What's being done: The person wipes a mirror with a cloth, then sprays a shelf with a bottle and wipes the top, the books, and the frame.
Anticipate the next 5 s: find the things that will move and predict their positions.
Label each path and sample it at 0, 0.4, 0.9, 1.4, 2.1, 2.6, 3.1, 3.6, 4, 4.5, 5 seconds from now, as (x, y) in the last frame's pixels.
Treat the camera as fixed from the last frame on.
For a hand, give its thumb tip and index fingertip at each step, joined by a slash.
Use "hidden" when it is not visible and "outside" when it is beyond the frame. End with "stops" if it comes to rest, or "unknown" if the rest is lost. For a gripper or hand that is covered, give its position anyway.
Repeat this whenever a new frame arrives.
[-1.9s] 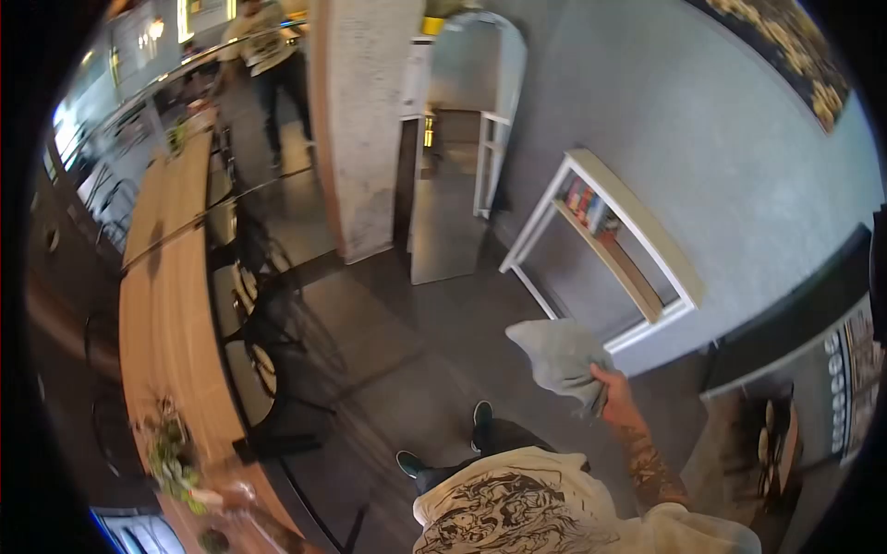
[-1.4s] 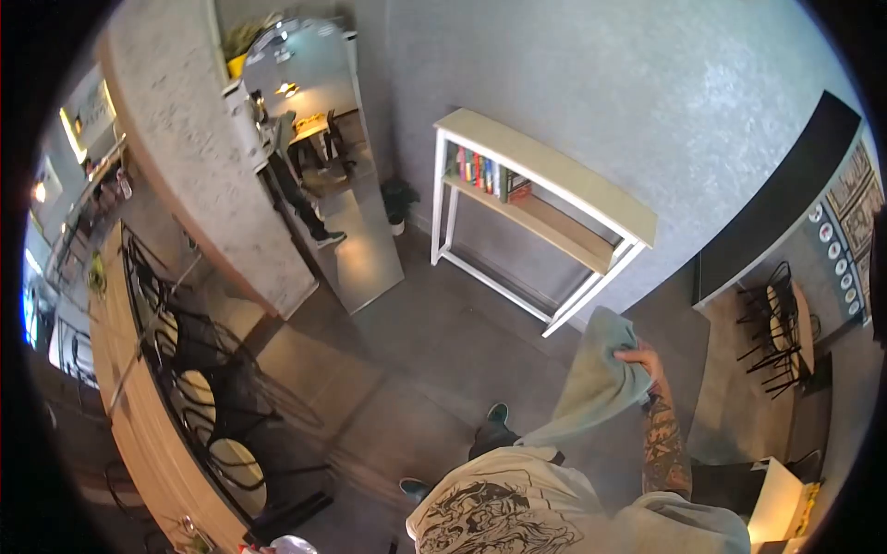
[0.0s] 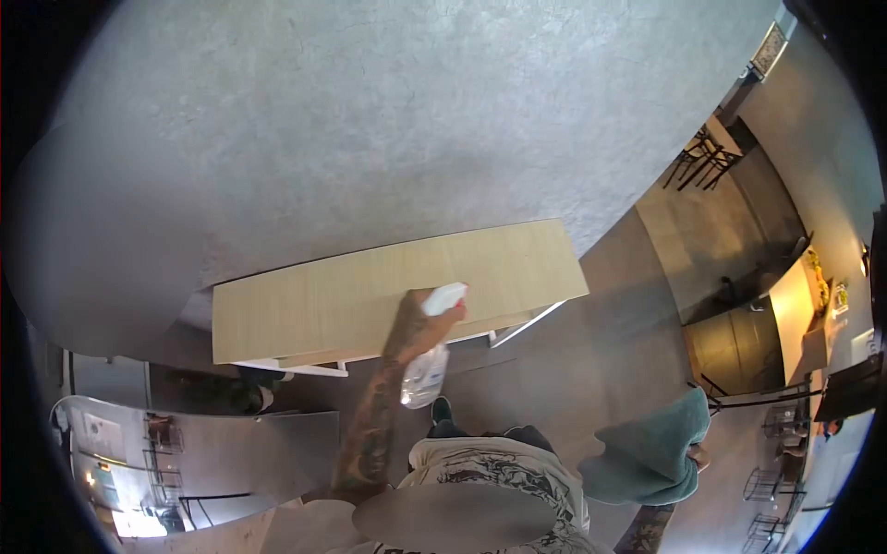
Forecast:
light blue cloth: (646, 454) (650, 462) (571, 484) outside outside outside hidden outside outside (424, 525) (336, 538)
clear spray bottle with white and red nozzle: (430, 353) (464, 353) outside outside outside stops
left hand: (457, 311)/(459, 297) (480, 358)/(475, 335) outside outside outside outside unknown
right hand: (673, 458)/(671, 439) (671, 444)/(666, 424) (572, 479)/(542, 468) outside outside unknown

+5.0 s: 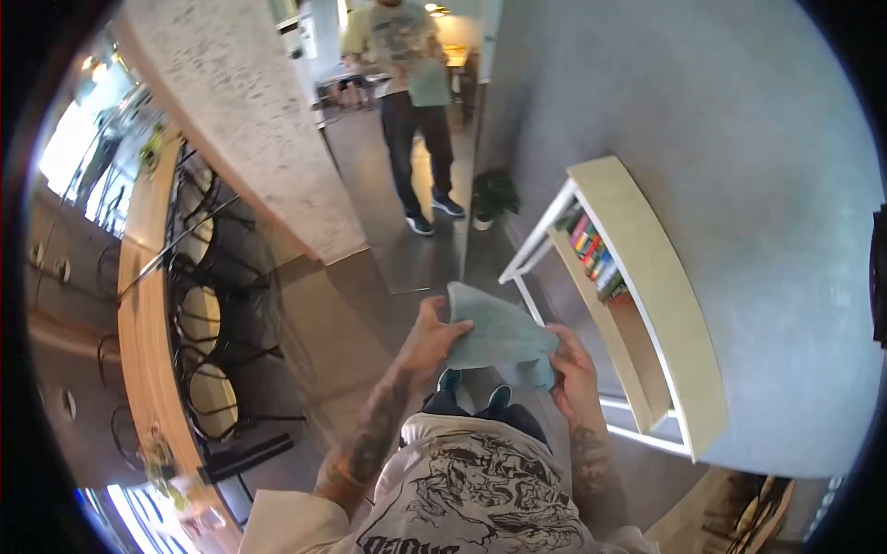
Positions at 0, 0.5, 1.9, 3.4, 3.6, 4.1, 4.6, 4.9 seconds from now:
light blue cloth: (499, 337) (493, 360) (399, 308) (376, 224) (361, 177) (370, 159) (370, 215) (340, 160)
left hand: (471, 326)/(474, 309) (481, 383)/(473, 359) (381, 332)/(374, 312) (331, 174)/(349, 173) (330, 179)/(347, 177) (331, 180)/(347, 175) (329, 182)/(347, 175) (323, 184)/(347, 173)
right hand: (547, 351)/(545, 330) (510, 342)/(514, 328) (416, 323)/(416, 315) (386, 223)/(375, 213) (377, 188)/(361, 176) (381, 179)/(365, 167) (382, 217)/(372, 210) (351, 161)/(343, 154)

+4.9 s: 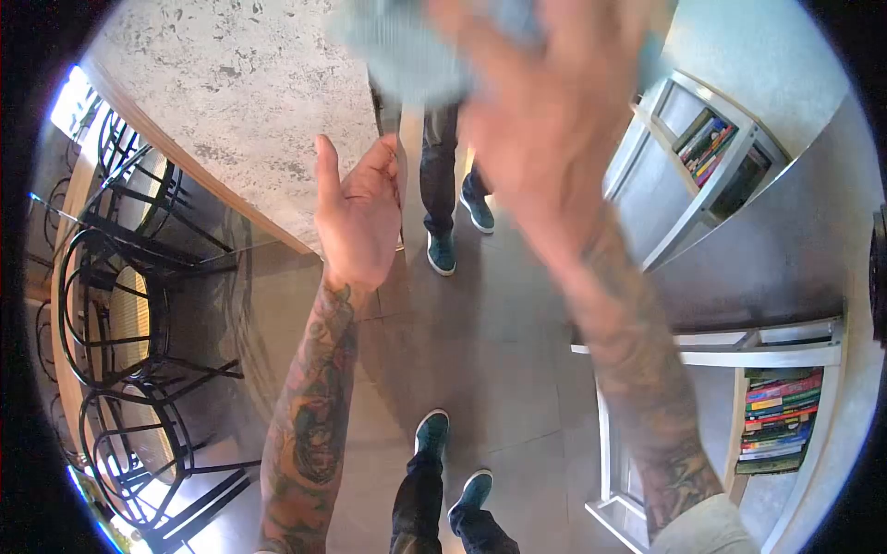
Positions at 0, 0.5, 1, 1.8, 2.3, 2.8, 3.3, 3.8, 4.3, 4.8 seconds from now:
light blue cloth: (423, 48) (506, 186) (495, 303) (452, 262) (533, 264) (516, 311) (481, 495) outside hidden hidden
left hand: (320, 142)/(412, 123) (336, 143)/(412, 135) (339, 147)/(418, 136) (332, 159)/(426, 168) (369, 189)/(409, 177) (381, 198)/(410, 188) (303, 322)/(307, 282) unknown
right hand: (474, 75)/(450, 26) (541, 244)/(517, 196) (500, 329)/(490, 316) (439, 281)/(439, 275) (534, 293)/(553, 263) (513, 330)/(513, 323) (498, 500)/(503, 494) outside unknown

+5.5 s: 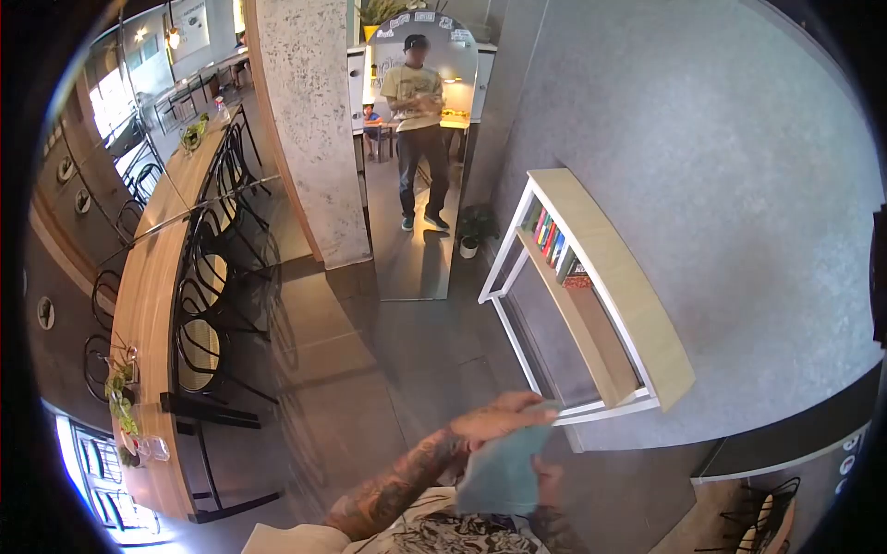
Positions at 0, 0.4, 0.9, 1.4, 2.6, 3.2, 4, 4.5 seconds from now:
light blue cloth: (502, 468) (515, 258) (466, 105) (452, 200) (456, 134) (455, 120) (452, 112) (441, 213)
left hand: (550, 416)/(541, 414) (369, 294)/(377, 303) (340, 163)/(345, 166) (347, 171)/(345, 173) stops
right hand: (533, 455)/(517, 443) (522, 262)/(534, 249) (474, 115)/(466, 104) (457, 212)/(452, 205) (461, 144)/(462, 134) (464, 125)/(462, 116) (460, 109)/(456, 99) (452, 222)/(444, 206)

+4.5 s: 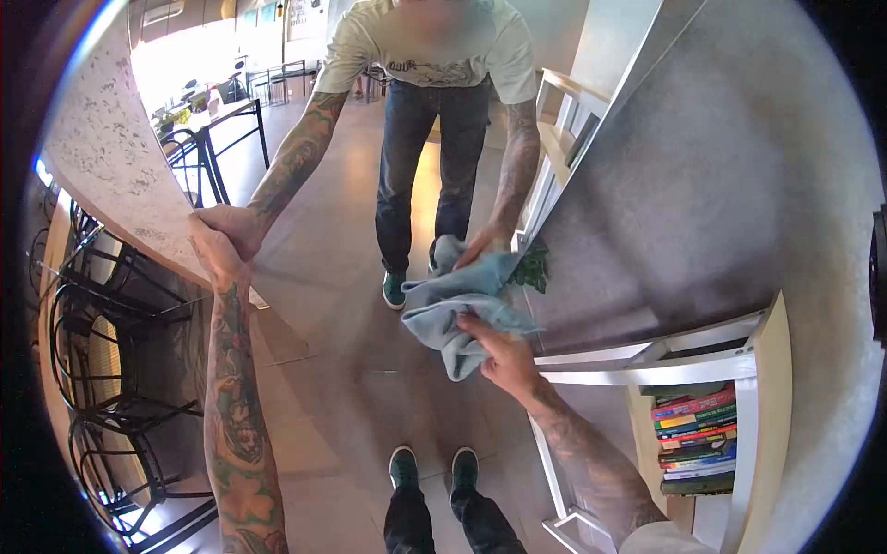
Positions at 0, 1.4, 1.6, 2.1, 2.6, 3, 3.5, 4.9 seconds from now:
light blue cloth: (455, 330) (436, 384) (458, 406) (522, 434) (528, 197) (501, 213) (496, 181) (499, 283)
left hand: (196, 216)/(208, 205) (181, 167)/(209, 153) (191, 206)/(213, 190) (191, 201)/(213, 199) (194, 210)/(212, 197) (194, 212)/(219, 204) stops
right hand: (481, 353)/(463, 319) (444, 397)/(437, 382) (456, 416)/(453, 403) (541, 431)/(544, 417) (538, 248)/(542, 213) (528, 240)/(530, 227) (498, 205)/(499, 185) (499, 323)/(492, 302)

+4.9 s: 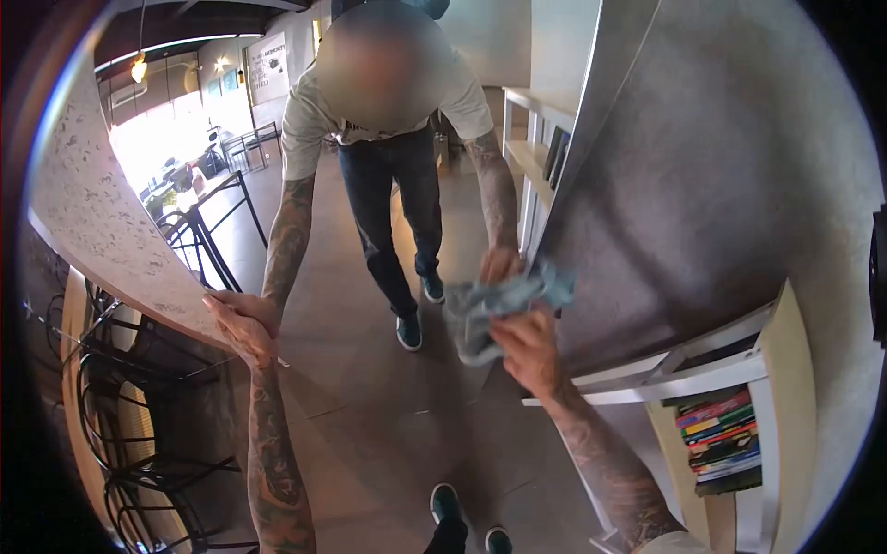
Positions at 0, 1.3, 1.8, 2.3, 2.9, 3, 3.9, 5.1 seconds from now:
light blue cloth: (499, 316) hidden hidden hidden hidden hidden hidden (836, 365)

